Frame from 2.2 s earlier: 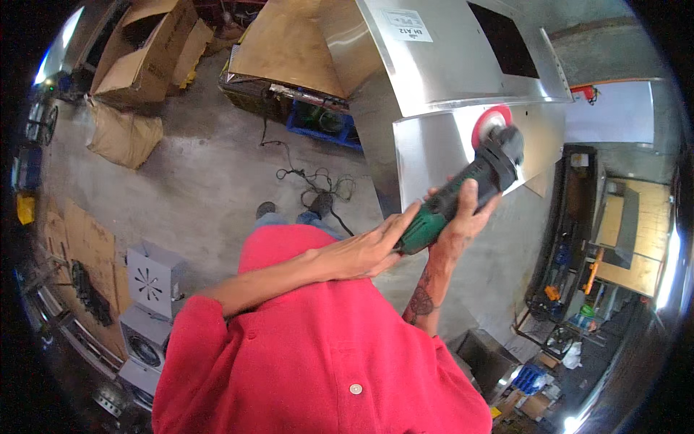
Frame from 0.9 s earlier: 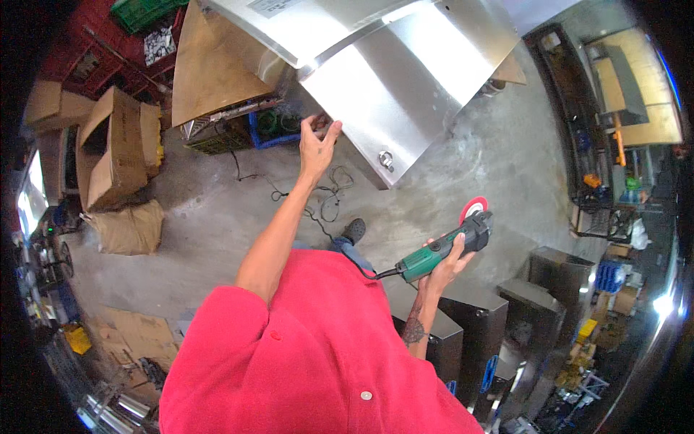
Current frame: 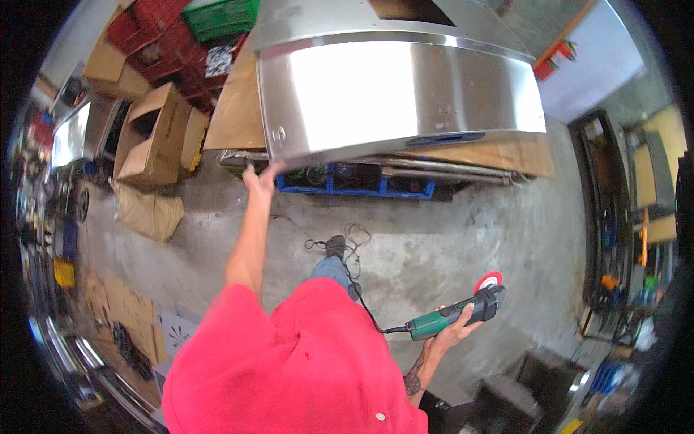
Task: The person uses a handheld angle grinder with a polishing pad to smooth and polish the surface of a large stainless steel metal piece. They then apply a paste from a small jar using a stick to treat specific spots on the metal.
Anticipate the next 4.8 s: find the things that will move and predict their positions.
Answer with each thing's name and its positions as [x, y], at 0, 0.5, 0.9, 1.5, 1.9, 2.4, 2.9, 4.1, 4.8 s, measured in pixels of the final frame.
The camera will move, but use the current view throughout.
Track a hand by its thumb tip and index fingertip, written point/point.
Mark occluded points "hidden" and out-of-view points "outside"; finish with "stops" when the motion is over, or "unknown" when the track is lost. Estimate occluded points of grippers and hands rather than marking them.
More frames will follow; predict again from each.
green and black angle grinder with red pad: [460, 312] [460, 242] [444, 155] [459, 164] [455, 177] [461, 164] [465, 165] [453, 192] [493, 187]
large stainless steel hood: [396, 71] [386, 68] [386, 68] [392, 69] [398, 69] [394, 69] [396, 71] [404, 98] [417, 88]
left hand: [249, 161]/[265, 161] [418, 278]/[422, 241] [447, 201]/[434, 174] [477, 190]/[459, 183] [476, 198]/[454, 195] [481, 187]/[460, 182] [487, 188]/[467, 186] [481, 211]/[457, 205] [505, 221]/[489, 205]
right hand: [472, 305]/[484, 308] [471, 232]/[474, 227] [453, 168]/[441, 164] [436, 129]/[441, 114] [511, 113]/[514, 111] [518, 102]/[515, 103] [520, 67]/[518, 66] [510, 103]/[520, 103] [524, 177]/[519, 166]

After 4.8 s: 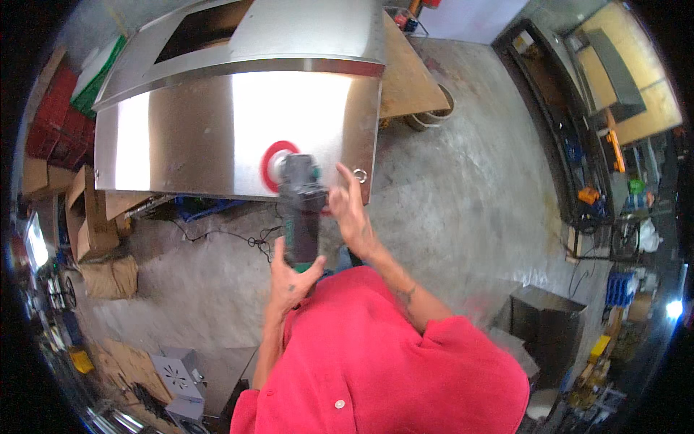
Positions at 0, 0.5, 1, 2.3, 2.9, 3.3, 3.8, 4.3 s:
green and black angle grinder with red pad: [300, 215] [433, 230] [403, 236] [361, 241] [360, 241] [361, 241] [366, 240] [370, 238]
large stainless steel hood: [239, 98] [239, 98] [239, 98] [249, 102] [248, 102] [249, 101] stops
left hand: [322, 259]/[302, 239] [400, 277]/[421, 237] [384, 284]/[393, 248] [344, 49]/[352, 27] [343, 50]/[349, 24] [346, 49]/[350, 23] stops
right hand: [330, 196]/[341, 167] [446, 204]/[444, 211] [407, 213]/[417, 217] [364, 218]/[389, 221] [364, 217]/[387, 220] [364, 218]/[388, 221] [367, 218]/[393, 221] [371, 217]/[397, 219]

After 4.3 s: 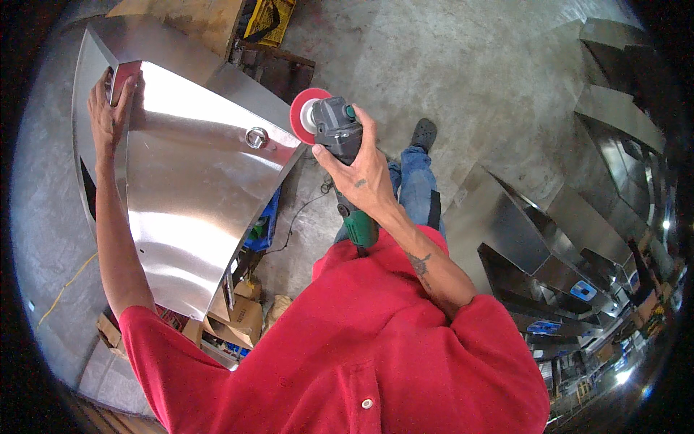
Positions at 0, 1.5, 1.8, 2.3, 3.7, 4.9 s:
green and black angle grinder with red pad: [346, 167] [352, 165] [351, 160] [345, 162] [351, 157] [357, 148]
large stainless steel hood: [178, 161] [175, 166] [174, 163] [175, 162] [171, 162] [163, 169]
left hand: [129, 80]/[108, 69] [127, 87]/[106, 74] [127, 82]/[107, 69] [128, 82]/[110, 68] [125, 82]/[104, 71] [121, 93]/[100, 81]
right hand: [317, 150]/[356, 106] [329, 146]/[365, 109] [328, 144]/[364, 105] [317, 157]/[360, 107] [326, 142]/[363, 103] [334, 128]/[363, 101]

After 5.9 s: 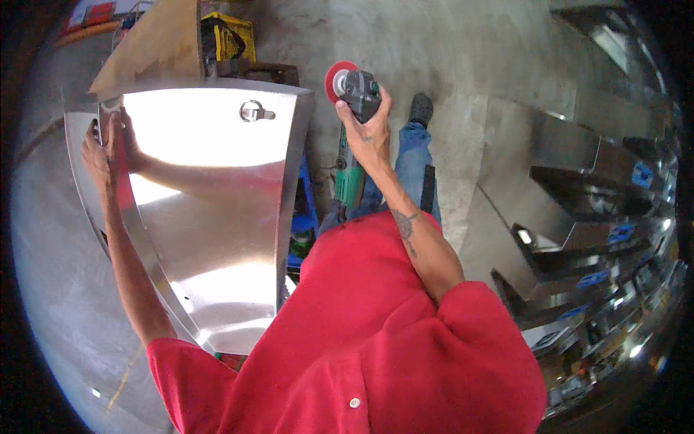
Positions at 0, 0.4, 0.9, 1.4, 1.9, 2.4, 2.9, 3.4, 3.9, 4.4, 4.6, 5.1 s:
left hand: [114, 118]/[92, 121] [111, 109]/[89, 113] [113, 117]/[96, 102] [108, 117]/[105, 96] [115, 112]/[90, 110] [109, 116]/[94, 104] [111, 111]/[89, 111] stops
right hand: [339, 103]/[379, 84] [338, 111]/[383, 90] [336, 111]/[381, 89] [329, 119]/[382, 87] [324, 123]/[378, 89] [335, 112]/[380, 86] [339, 110]/[382, 88] [335, 110]/[377, 86] [328, 119]/[380, 83] [331, 114]/[382, 81] [335, 107]/[380, 80] [339, 104]/[378, 83]

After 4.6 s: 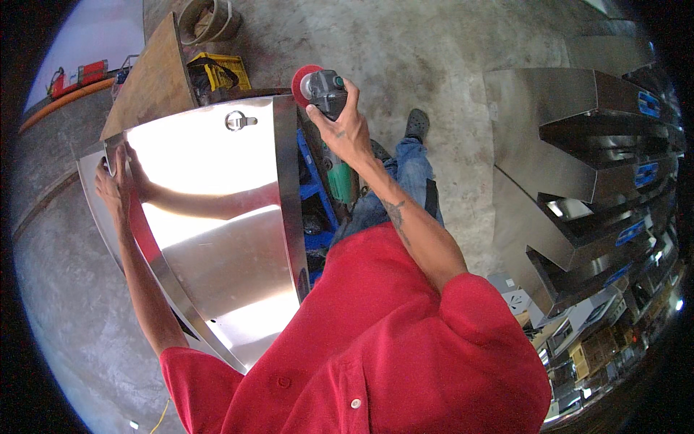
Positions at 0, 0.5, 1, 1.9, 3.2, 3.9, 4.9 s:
green and black angle grinder with red pad: [333, 130] [337, 131] [335, 133] [344, 117] [343, 116] [346, 106] [387, 91]
left hand: [120, 152]/[101, 160] [123, 154]/[102, 159] [122, 152]/[101, 158] [127, 160]/[106, 167] [127, 171]/[106, 175] [143, 151]/[118, 149] [372, 116]/[348, 102]
right hand: [308, 110]/[344, 78] [312, 107]/[345, 82] [310, 109]/[345, 80] [315, 91]/[343, 63] [307, 100]/[327, 70] [318, 83]/[344, 57] [372, 50]/[391, 47]

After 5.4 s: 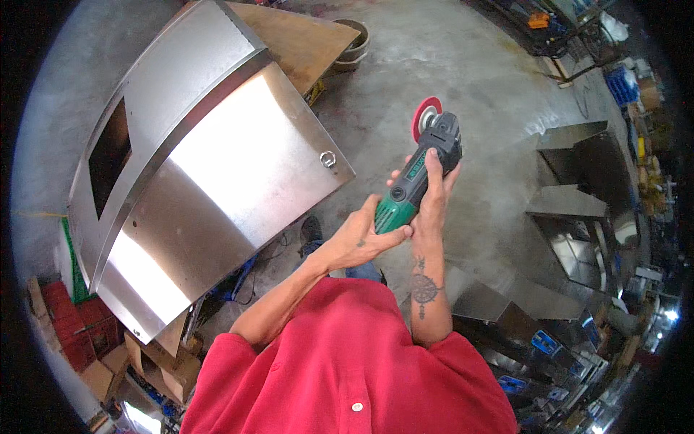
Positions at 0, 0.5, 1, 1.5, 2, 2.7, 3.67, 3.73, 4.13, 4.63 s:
green and black angle grinder with red pad: [418, 174] [397, 226] [390, 228] [389, 227] [387, 220] [383, 215] [390, 231] [389, 230] [387, 217] [383, 208]
large stainless steel hood: [190, 168] [205, 170] [212, 173] [213, 174] stops
left hand: [403, 234]/[388, 204] [235, 69]/[229, 51] [245, 79]/[236, 53] stops
right hand: [431, 153]/[442, 149] [390, 202]/[433, 182] [377, 202]/[426, 185] [374, 201]/[425, 184] [371, 193]/[422, 176] [364, 188]/[415, 167] [373, 203]/[423, 188] [373, 203]/[422, 188] [370, 192]/[420, 174] [363, 181]/[416, 161]

